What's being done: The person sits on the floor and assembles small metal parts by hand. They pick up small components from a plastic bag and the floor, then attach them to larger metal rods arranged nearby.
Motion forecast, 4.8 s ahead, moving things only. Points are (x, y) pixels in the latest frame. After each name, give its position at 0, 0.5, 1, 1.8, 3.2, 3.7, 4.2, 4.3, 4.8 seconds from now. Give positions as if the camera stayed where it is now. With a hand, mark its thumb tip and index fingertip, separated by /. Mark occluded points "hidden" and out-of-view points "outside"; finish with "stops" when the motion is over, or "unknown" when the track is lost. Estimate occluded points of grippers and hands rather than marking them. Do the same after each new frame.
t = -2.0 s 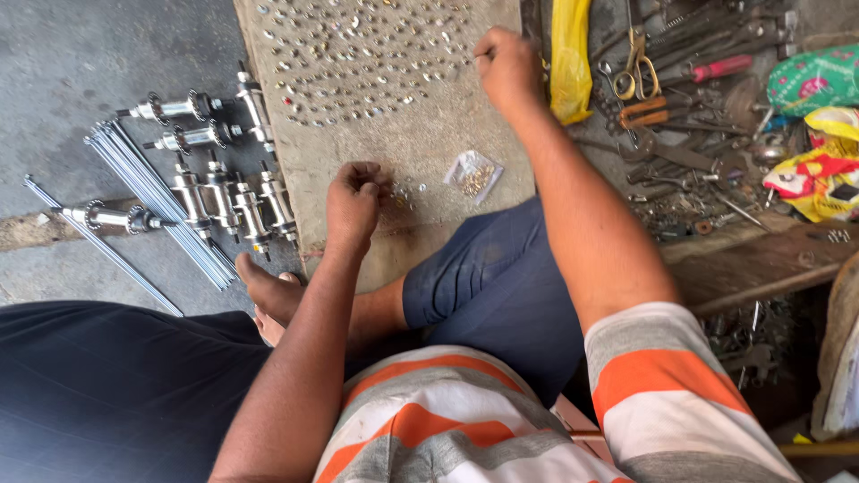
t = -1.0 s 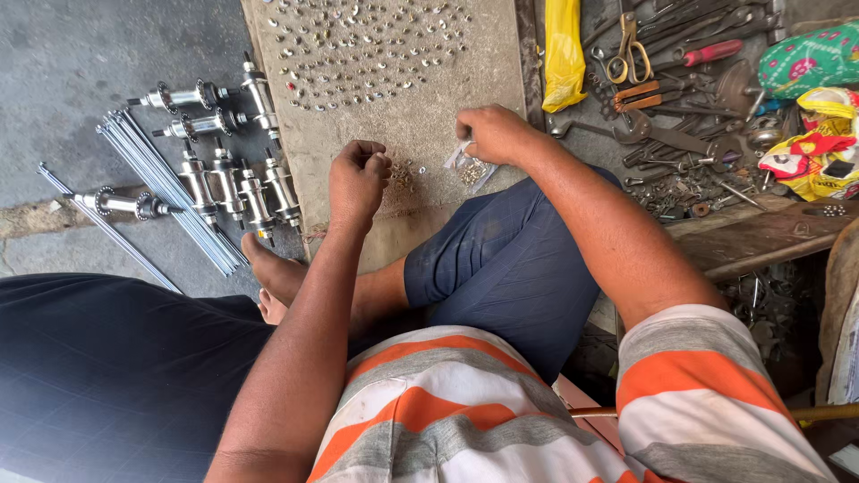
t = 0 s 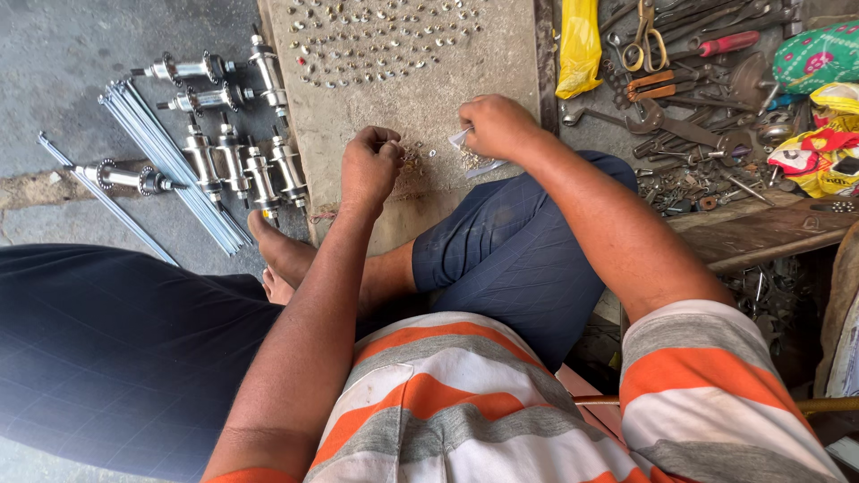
clear plastic bag of brass parts: (475, 156) (440, 159) (370, 138) (406, 146) (542, 124) stops
left hand: (392, 142)/(397, 140) (439, 157)/(433, 144) (352, 115)/(361, 126) (392, 154)/(385, 126) (371, 138)/(377, 125) (359, 117)/(378, 127) (339, 131)/(351, 119) (342, 127)/(353, 116) (363, 113)/(363, 116)
right hand: (473, 136)/(471, 129) (451, 147)/(441, 142) (428, 143)/(417, 136) (416, 121)/(407, 131) (574, 111)/(575, 112) (383, 149)/(370, 141) (412, 168)/(413, 169) (402, 164)/(405, 169) (553, 65)/(549, 58)

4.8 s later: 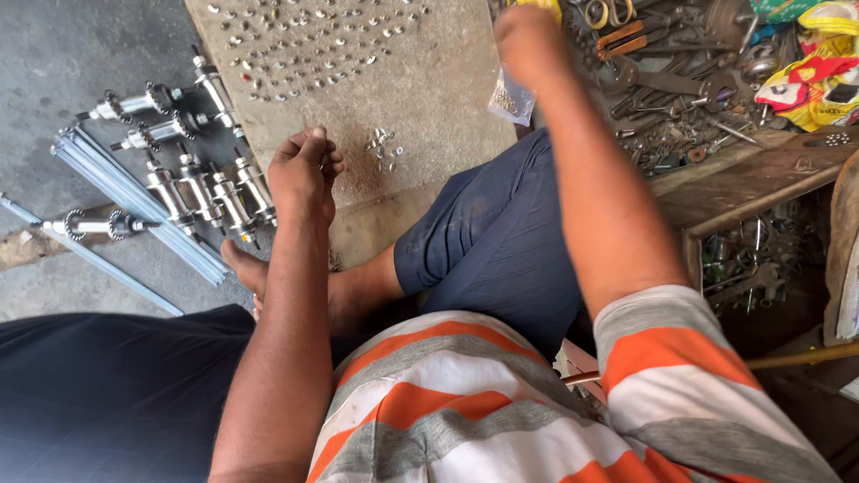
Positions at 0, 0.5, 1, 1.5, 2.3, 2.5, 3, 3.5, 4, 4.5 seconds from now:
small clear packet of washers: hidden hidden (539, 57) (511, 45) (381, 142) (387, 143) (398, 132) (409, 119) (398, 99) hidden
long yellow plastic bag: (540, 7) (539, 24) (569, 6) outside stops
left hand: (318, 132)/(320, 135) (324, 137)/(329, 136) (320, 139)/(325, 137) (314, 139)/(319, 135) (317, 141)/(322, 136) (316, 142)/(323, 135) (321, 139)/(328, 134) (321, 140)/(329, 136) (342, 143)/(347, 143) (360, 150)/(368, 143)
right hand: (507, 42)/(502, 35) (547, 33)/(557, 43) (571, 24)/(594, 22) (514, 60)/(523, 43) (382, 150)/(403, 123) (399, 142)/(407, 131) (400, 132)/(402, 116) (415, 129)/(424, 119) (405, 104)/(410, 97) (169, 277)/(145, 255)

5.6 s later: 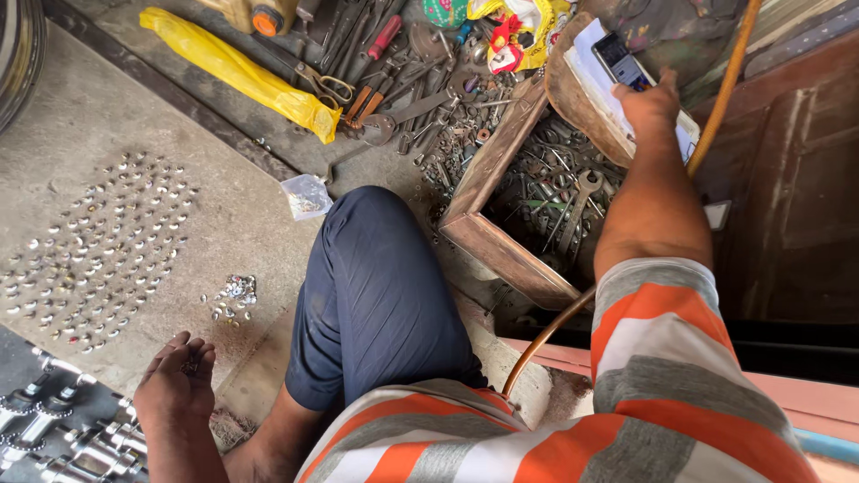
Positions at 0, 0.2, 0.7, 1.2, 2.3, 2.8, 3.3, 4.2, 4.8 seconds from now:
black smartphone: (621, 64) (609, 58) (605, 54) (602, 55) (591, 58) (598, 43) hidden hidden hidden
right hand: (613, 86)/(668, 65) (615, 79)/(654, 69) (634, 92)/(628, 70) (626, 92)/(617, 75) (607, 83)/(619, 58) (585, 69)/(625, 41) (249, 245)/(225, 239) (177, 337)/(178, 334) (191, 292)/(188, 289)

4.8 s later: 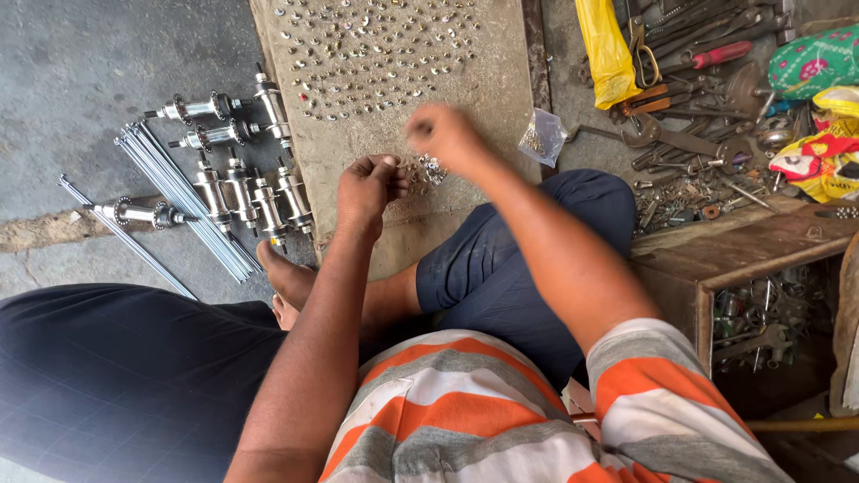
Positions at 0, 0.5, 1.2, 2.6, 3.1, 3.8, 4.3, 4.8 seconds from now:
right hand: (418, 133)/(418, 128) (486, 45)/(486, 32) (445, 143)/(448, 139) (401, 158)/(397, 152) (400, 165)/(398, 157) (490, 57)/(493, 45) (441, 147)/(443, 142) (442, 133)/(438, 126)

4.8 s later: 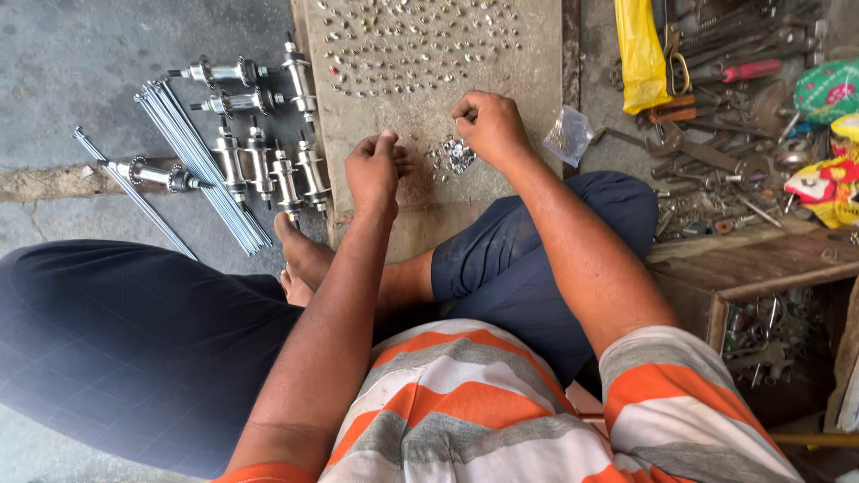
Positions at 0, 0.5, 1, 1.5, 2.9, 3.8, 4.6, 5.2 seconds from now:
left hand: (389, 135)/(397, 141) (410, 138)/(412, 147) (392, 134)/(405, 146) (388, 135)/(404, 144) (400, 140)/(401, 141) (420, 151)/(419, 145) (389, 134)/(391, 139) (418, 147)/(411, 149)
right hand: (459, 120)/(456, 113) (430, 131)/(428, 125) (413, 131)/(413, 126) (401, 146)/(403, 141) (429, 152)/(427, 145) (433, 152)/(431, 147) (437, 142)/(432, 136) (432, 141)/(431, 133)

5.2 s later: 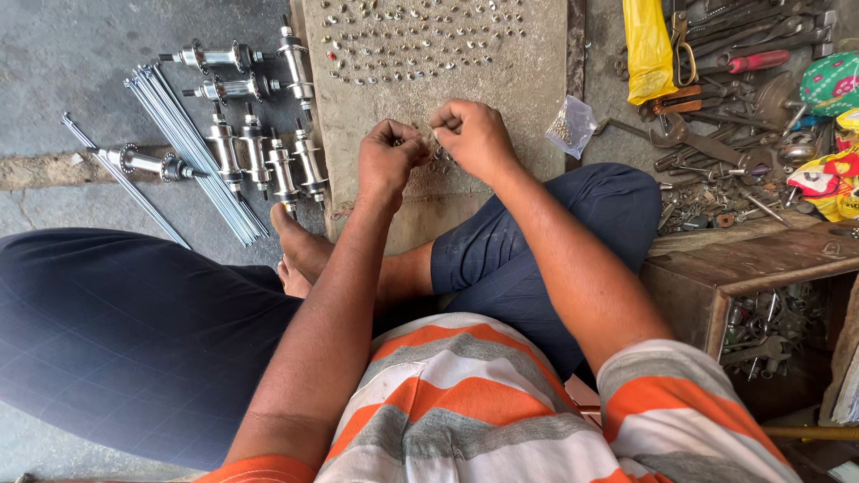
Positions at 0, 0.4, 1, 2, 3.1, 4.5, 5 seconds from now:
left hand: (424, 135)/(416, 138) (422, 134)/(422, 133) (423, 138)/(420, 131) (409, 129)/(409, 131) (403, 134)/(403, 135) (401, 137)/(414, 130) (408, 124)/(410, 135)
right hand: (438, 130)/(437, 121) (430, 130)/(431, 126) (426, 138)/(427, 131) (479, 1)/outside (441, 148)/(440, 133) (484, 24)/(482, 20) outside

